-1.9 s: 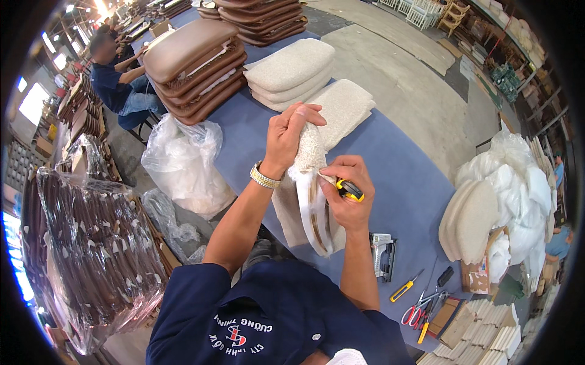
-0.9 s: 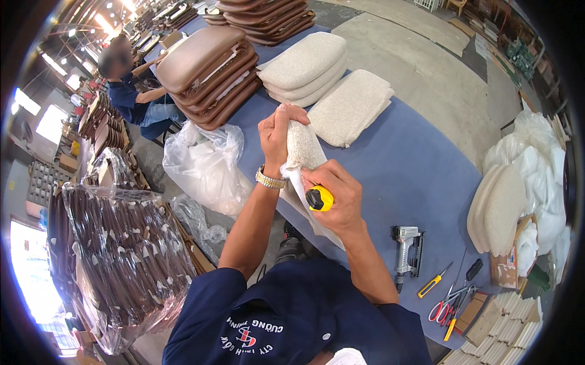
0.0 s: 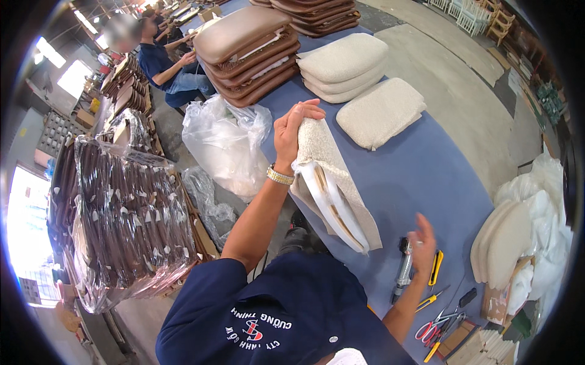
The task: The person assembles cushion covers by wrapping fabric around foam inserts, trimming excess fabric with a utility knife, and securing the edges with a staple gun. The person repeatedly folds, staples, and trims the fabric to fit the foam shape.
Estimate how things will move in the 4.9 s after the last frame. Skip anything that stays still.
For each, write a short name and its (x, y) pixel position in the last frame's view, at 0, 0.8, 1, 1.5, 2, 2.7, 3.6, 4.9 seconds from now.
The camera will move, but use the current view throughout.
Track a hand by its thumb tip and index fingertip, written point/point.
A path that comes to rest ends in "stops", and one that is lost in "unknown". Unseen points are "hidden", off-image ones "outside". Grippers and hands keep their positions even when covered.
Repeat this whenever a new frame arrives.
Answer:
beige fabric-covered foam cushion: (327, 184) (354, 214) (352, 211) (365, 203) (377, 164) (358, 193) (389, 177) (368, 219)
left hand: (296, 105)/(321, 115) (351, 136)/(364, 137) (358, 145)/(362, 139) (351, 152)/(363, 155) (347, 164)/(370, 123) (336, 195)/(360, 181) (348, 164)/(354, 141) (343, 193)/(335, 195)
right hand: (407, 232)/(417, 217) (373, 234)/(373, 246) (372, 224)/(372, 233) (367, 192)/(385, 176) (395, 195)/(419, 173) (374, 235)/(390, 233) (433, 191)/(439, 185) (372, 240)/(379, 231)

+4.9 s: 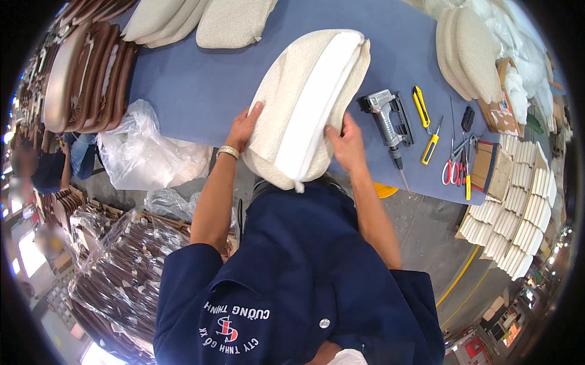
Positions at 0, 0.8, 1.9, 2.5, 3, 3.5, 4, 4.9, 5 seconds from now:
beige fabric-covered foam cushion: (306, 108) (278, 110) (304, 132) (306, 126) (299, 125) (301, 113) (303, 116) stops
silver pneumatic staple gun: (387, 119) (387, 119) (387, 119) (387, 119) (387, 119) (387, 119) (384, 119) (366, 142) (364, 143)
left hand: (261, 104)/(259, 110) (299, 136)/(313, 107) (322, 134)/(340, 104) (327, 123)/(345, 96) (338, 97)/(346, 92) (340, 117)/(337, 90) (342, 119)/(342, 85) (332, 126)/(342, 90) (332, 126)/(342, 91)
right hand: (327, 126)/(327, 111) (344, 97)/(335, 104) (346, 114)/(340, 126) (335, 116)/(337, 129) (333, 118)/(328, 127) (340, 122)/(331, 125) (377, 134)/(392, 113) (355, 156)/(365, 134) (354, 156)/(363, 135)

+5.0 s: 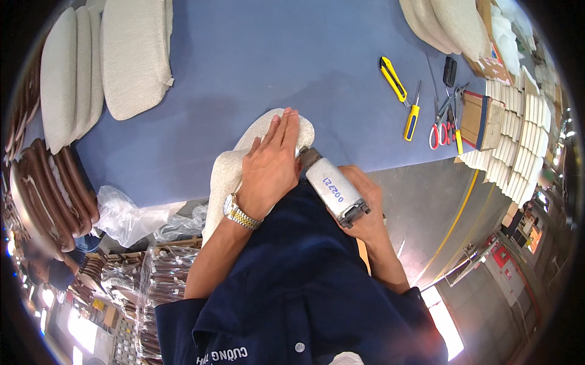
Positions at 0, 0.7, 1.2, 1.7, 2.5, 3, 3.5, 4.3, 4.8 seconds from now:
beige fabric-covered foam cushion: (257, 169) (258, 163) (262, 156) (259, 152) (260, 148) (258, 152) (259, 148) (253, 159) (250, 174)
silver pneumatic staple gun: (333, 189) (328, 195) (328, 189) (319, 191) (325, 185) (325, 192) (320, 191) (313, 164) (371, 131)
left hand: (294, 158)/(292, 113) (294, 160)/(293, 113) (291, 161)/(295, 112) (286, 158)/(309, 111) (285, 159)/(307, 111) (287, 161)/(304, 112) (284, 161)/(304, 112) (284, 147)/(282, 97) (287, 146)/(273, 106)
right hand: (325, 201)/(330, 172) (320, 207)/(330, 175) (319, 204)/(326, 171) (311, 203)/(322, 171) (316, 200)/(325, 168) (315, 206)/(325, 173) (313, 203)/(322, 172) (307, 189)/(312, 154) (354, 142)/(369, 119)

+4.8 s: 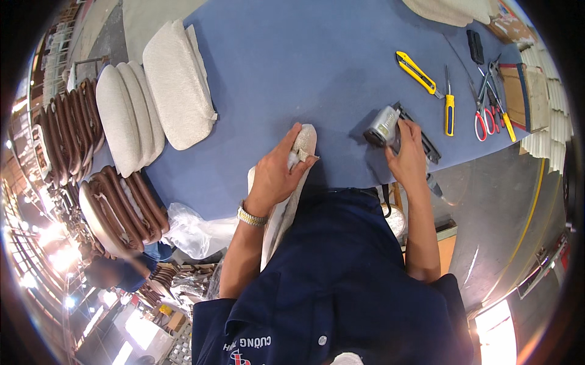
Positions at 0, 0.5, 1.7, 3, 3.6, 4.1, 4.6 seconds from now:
beige fabric-covered foam cushion: (283, 187) (285, 191) (283, 199) (280, 195) (284, 188) (288, 181) (277, 185)
left hand: (314, 160)/(297, 126) (298, 156)/(286, 131) (283, 157)/(280, 147) (278, 162)/(275, 160) (290, 152)/(286, 154) (290, 152)/(285, 151) (271, 194)/(265, 197)
right hand: (390, 147)/(400, 120) (377, 143)/(388, 121) (304, 153)/(297, 128) (290, 161)/(286, 136) (300, 154)/(296, 135) (295, 149)/(295, 132) (282, 200)/(272, 160)

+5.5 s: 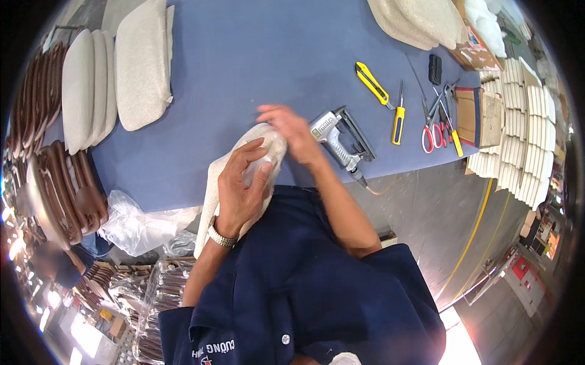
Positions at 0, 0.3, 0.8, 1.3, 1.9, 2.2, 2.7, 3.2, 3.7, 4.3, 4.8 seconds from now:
beige fabric-covered foam cushion: (242, 181) (244, 188) (243, 187) (240, 186) (248, 187) (242, 178) (241, 178) (242, 177) (245, 175) (243, 176) (237, 196)
yellow utility knife: (373, 85) (370, 77) (370, 119) (301, 176) (229, 185) (246, 189) (246, 188) (249, 185) (254, 177) (240, 189) (195, 180)
left hand: (264, 165)/(264, 152) (271, 173)/(273, 152) (283, 179)/(280, 177) (260, 177)/(261, 166) (234, 191)/(220, 171) (244, 204)/(240, 184) (244, 203)/(241, 181) (244, 201)/(243, 178) (248, 194)/(248, 169) (238, 206)/(234, 182) (195, 188)/(189, 164)
right hand: (275, 121)/(261, 121) (364, 86)/(374, 72) (365, 114)/(368, 99) (287, 184)/(283, 170) (273, 172)/(282, 170) (279, 171)/(281, 170) (279, 169)/(282, 171) (279, 169)/(282, 170) (282, 158)/(285, 163) (287, 154)/(287, 157) (379, 197)/(381, 197)

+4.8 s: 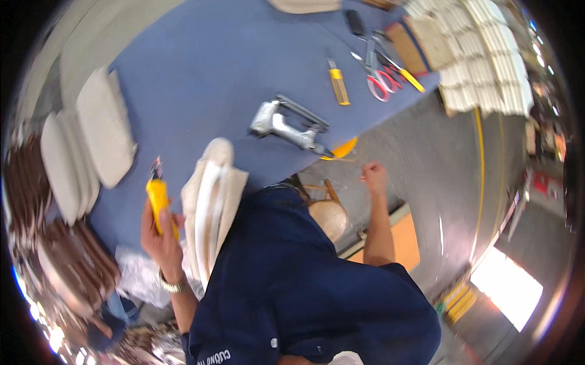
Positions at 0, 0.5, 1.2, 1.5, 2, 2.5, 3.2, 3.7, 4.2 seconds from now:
beige fabric-covered foam cushion: (213, 205) (213, 205) (242, 210) (227, 192) (214, 182) (209, 181) (212, 174) (211, 174) (171, 192)
yellow utility knife: (160, 201) (253, 114) (303, 83) stops
left hand: (164, 209)/(156, 191) (222, 183)/(191, 158) (206, 263)/(207, 252) (191, 252)/(181, 244) (186, 238)/(177, 237) (206, 217)/(194, 191) (228, 185)/(231, 164) (189, 147)/(180, 143) (153, 240)/(117, 213)
right hand: (363, 168)/(364, 167) (211, 131)/(205, 140) (249, 100)/(254, 104) (244, 108)/(239, 106) (253, 152)/(261, 153) (255, 171)/(259, 176) (253, 171)/(255, 174) (253, 169)/(256, 170) (224, 160)/(210, 127)

